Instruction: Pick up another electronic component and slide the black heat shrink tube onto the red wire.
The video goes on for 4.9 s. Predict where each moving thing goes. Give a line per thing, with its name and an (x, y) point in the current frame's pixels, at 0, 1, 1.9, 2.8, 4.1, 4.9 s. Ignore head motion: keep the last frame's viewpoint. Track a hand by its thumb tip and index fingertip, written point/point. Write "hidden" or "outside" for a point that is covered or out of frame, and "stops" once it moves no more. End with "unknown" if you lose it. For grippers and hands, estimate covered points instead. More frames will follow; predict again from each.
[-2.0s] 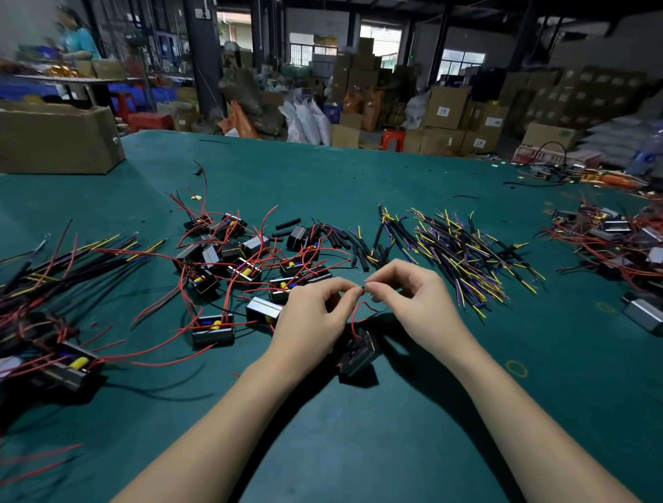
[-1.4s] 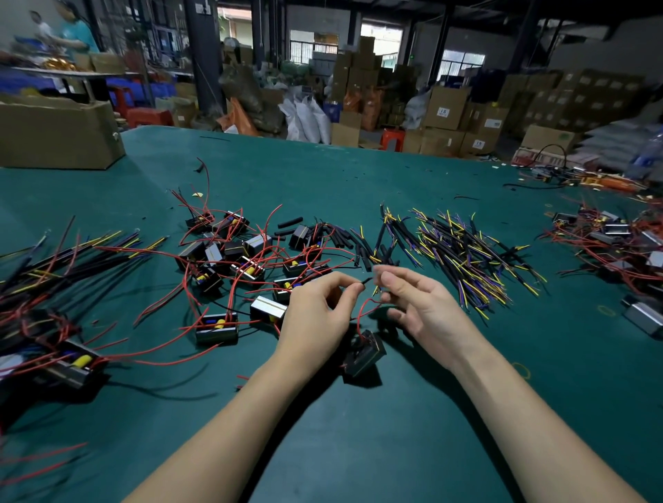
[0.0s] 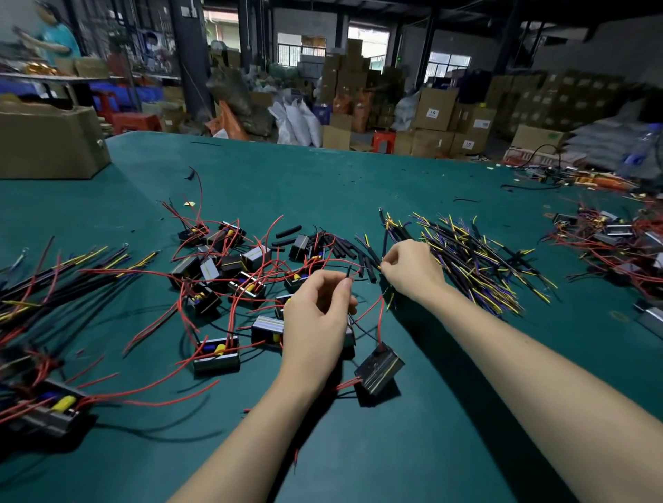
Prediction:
black heat shrink tube: hidden (398, 244) (384, 270) (394, 265) (380, 279) (379, 293)
left hand: (347, 278)/(355, 285) (357, 285)/(366, 280) (368, 294)/(365, 280) (378, 297)/(373, 303) (371, 301)/(360, 298) (372, 312)/(368, 316)
right hand: (388, 262)/(387, 267) (386, 251)/(382, 246) (374, 269)/(381, 273) (382, 262)/(392, 274) (367, 283)/(374, 294) (384, 267)/(383, 274)

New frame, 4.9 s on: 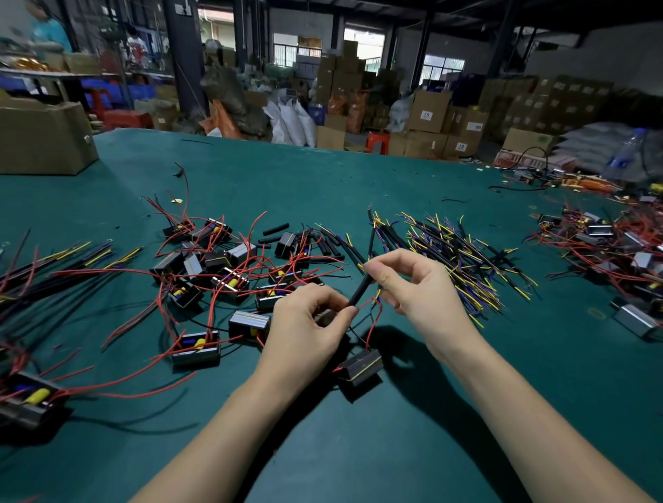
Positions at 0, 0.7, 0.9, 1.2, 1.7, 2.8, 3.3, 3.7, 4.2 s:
black electronic component with red wires: (362, 367) (354, 369) (351, 372) (341, 387) (341, 390) (339, 387) (355, 365) (351, 368) (350, 377)
black heat shrink tube: (360, 289) (357, 292) (354, 293) hidden hidden (347, 293) (346, 276) (340, 275) (337, 279)
left hand: (354, 308)/(350, 312) (355, 299)/(350, 307) (355, 299)/(348, 306) (352, 288)/(347, 300) (346, 298)/(344, 307) (351, 303)/(339, 303) (354, 298)/(343, 296) (352, 305)/(347, 284) (349, 298)/(350, 293)
right hand: (366, 263)/(365, 270) (360, 272)/(362, 288) (357, 274)/(360, 293) (350, 278)/(353, 294) (379, 259)/(361, 278) (342, 305)/(344, 302) (349, 274)/(357, 278) (351, 275)/(354, 279) (347, 293)/(354, 286)

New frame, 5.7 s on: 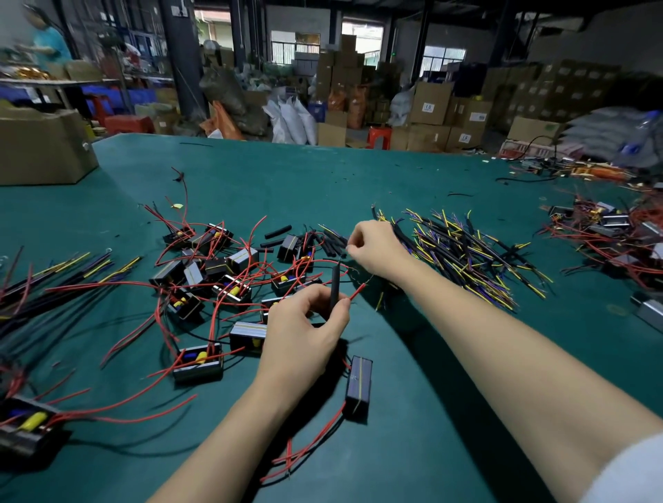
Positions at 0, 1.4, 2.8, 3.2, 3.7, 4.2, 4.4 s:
black electronic component with red wires: (358, 384) (355, 384) (374, 338) (374, 337) (388, 341) (385, 345) (378, 346)
black heat shrink tube: (335, 286) (329, 282) (327, 256) (327, 262) (375, 283) (370, 279) (356, 275)
black heat shrink tube: hidden (358, 291) (376, 261) (398, 270) (402, 281) (427, 259) (437, 286)
left hand: (346, 298)/(350, 307) (344, 294)/(342, 305) (348, 267)/(358, 272) (345, 273)/(362, 277) (387, 302)/(393, 309) (382, 297)/(374, 317) (365, 288)/(348, 318)
right hand: (355, 245)/(352, 249) (341, 309)/(339, 312) (395, 225)/(401, 241) (428, 246)/(425, 255) (423, 260)/(414, 267) (436, 256)/(437, 256) (443, 273)/(440, 280)

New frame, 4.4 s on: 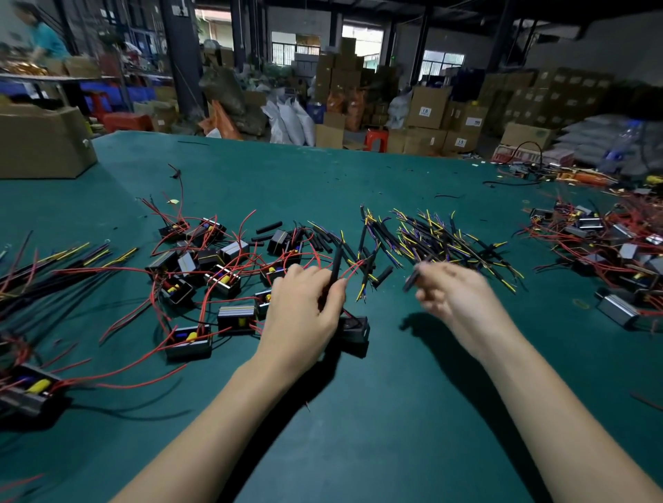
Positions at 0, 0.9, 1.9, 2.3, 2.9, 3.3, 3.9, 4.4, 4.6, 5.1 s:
black electronic component with red wires: (353, 331) (347, 330) (340, 324) (337, 321) (334, 318) (338, 326) (341, 327) (342, 329) (343, 329) (349, 330)
black heat shrink tube: (336, 265) (363, 233) hidden hidden hidden hidden hidden hidden hidden hidden
black heat shrink tube: (412, 278) (357, 297) stops
black heat shrink tube: hidden hidden hidden hidden (317, 190) (320, 228) (318, 234) (317, 260) (321, 264) (333, 275)
left hand: (343, 278)/(327, 305) (336, 284)/(323, 311) (317, 274)/(307, 305) (312, 274)/(310, 297) (311, 264)/(316, 283) (316, 263)/(331, 265) (321, 267)/(331, 267) (325, 269)/(318, 252) (331, 271)/(325, 265) (341, 282)/(334, 292)
right hand: (418, 266)/(414, 273) (368, 217)/(363, 226) (334, 217)/(338, 227) (259, 235)/(261, 237) (314, 188)/(304, 176) (320, 216)/(319, 212) (319, 222)/(319, 216) (311, 255)/(312, 245) (319, 267)/(320, 255) (338, 257)/(341, 260)

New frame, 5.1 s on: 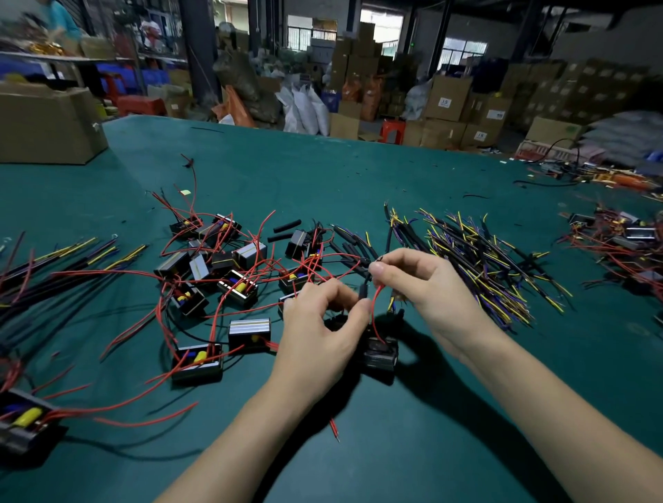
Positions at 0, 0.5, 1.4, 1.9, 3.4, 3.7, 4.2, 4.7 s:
black heat shrink tube: (363, 289) (354, 289) (360, 299) (352, 299) (341, 288) (348, 294) (341, 305) (326, 303)
left hand: (373, 298)/(364, 310) (371, 286)/(369, 309) (385, 298)/(365, 330) (373, 302)/(363, 333) (358, 280)/(357, 318) (375, 290)/(370, 313) (381, 304)/(377, 306) (356, 301)/(360, 313)
right hand: (369, 268)/(372, 272) (352, 281)/(358, 281) (399, 258)/(401, 262) (383, 263)/(399, 264) (368, 297)/(377, 288) (381, 291)/(366, 295) (375, 289)/(372, 302) (438, 254)/(434, 269)

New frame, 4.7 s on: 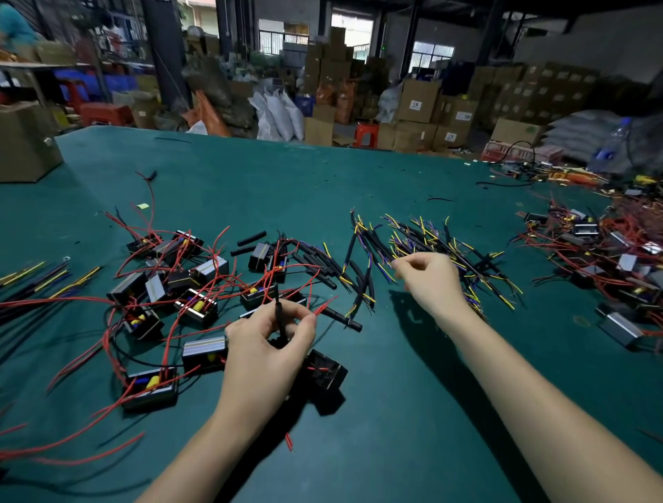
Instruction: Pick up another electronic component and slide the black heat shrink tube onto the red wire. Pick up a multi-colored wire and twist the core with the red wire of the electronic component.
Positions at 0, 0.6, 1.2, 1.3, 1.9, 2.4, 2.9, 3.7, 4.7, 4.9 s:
black electronic component with red wires: (324, 372) (327, 365) (325, 361) (326, 365) (331, 363) (330, 367) (337, 369) (341, 381) (337, 391) (335, 389)
black heat shrink tube: (281, 319) (281, 315) (276, 312) (279, 313) (277, 314) (287, 324) (301, 323) hidden hidden hidden
black heat shrink tube: hidden hidden hidden hidden hidden hidden hidden (338, 325) (332, 346) (330, 343)
black-sleeved multi-colored wire: hidden (356, 285) (391, 330) (388, 337) (387, 351) (384, 357) (389, 354) (350, 329) stops
left hand: (312, 314)/(314, 327) (309, 309)/(309, 320) (306, 299)/(314, 306) (313, 300)/(318, 308) (317, 299)/(321, 310) (327, 314)/(328, 316) (335, 316)/(338, 304) (329, 316)/(348, 290) (342, 313)/(349, 309) (336, 311)/(342, 312)
right hand: (396, 261)/(393, 275) (375, 260)/(373, 259) (408, 345)/(410, 345) (404, 353)/(406, 353) (398, 361)/(398, 359) (328, 328)/(335, 336) (347, 316)/(347, 320) (354, 312)/(355, 319) (351, 314)/(351, 316) (352, 313)/(352, 315)

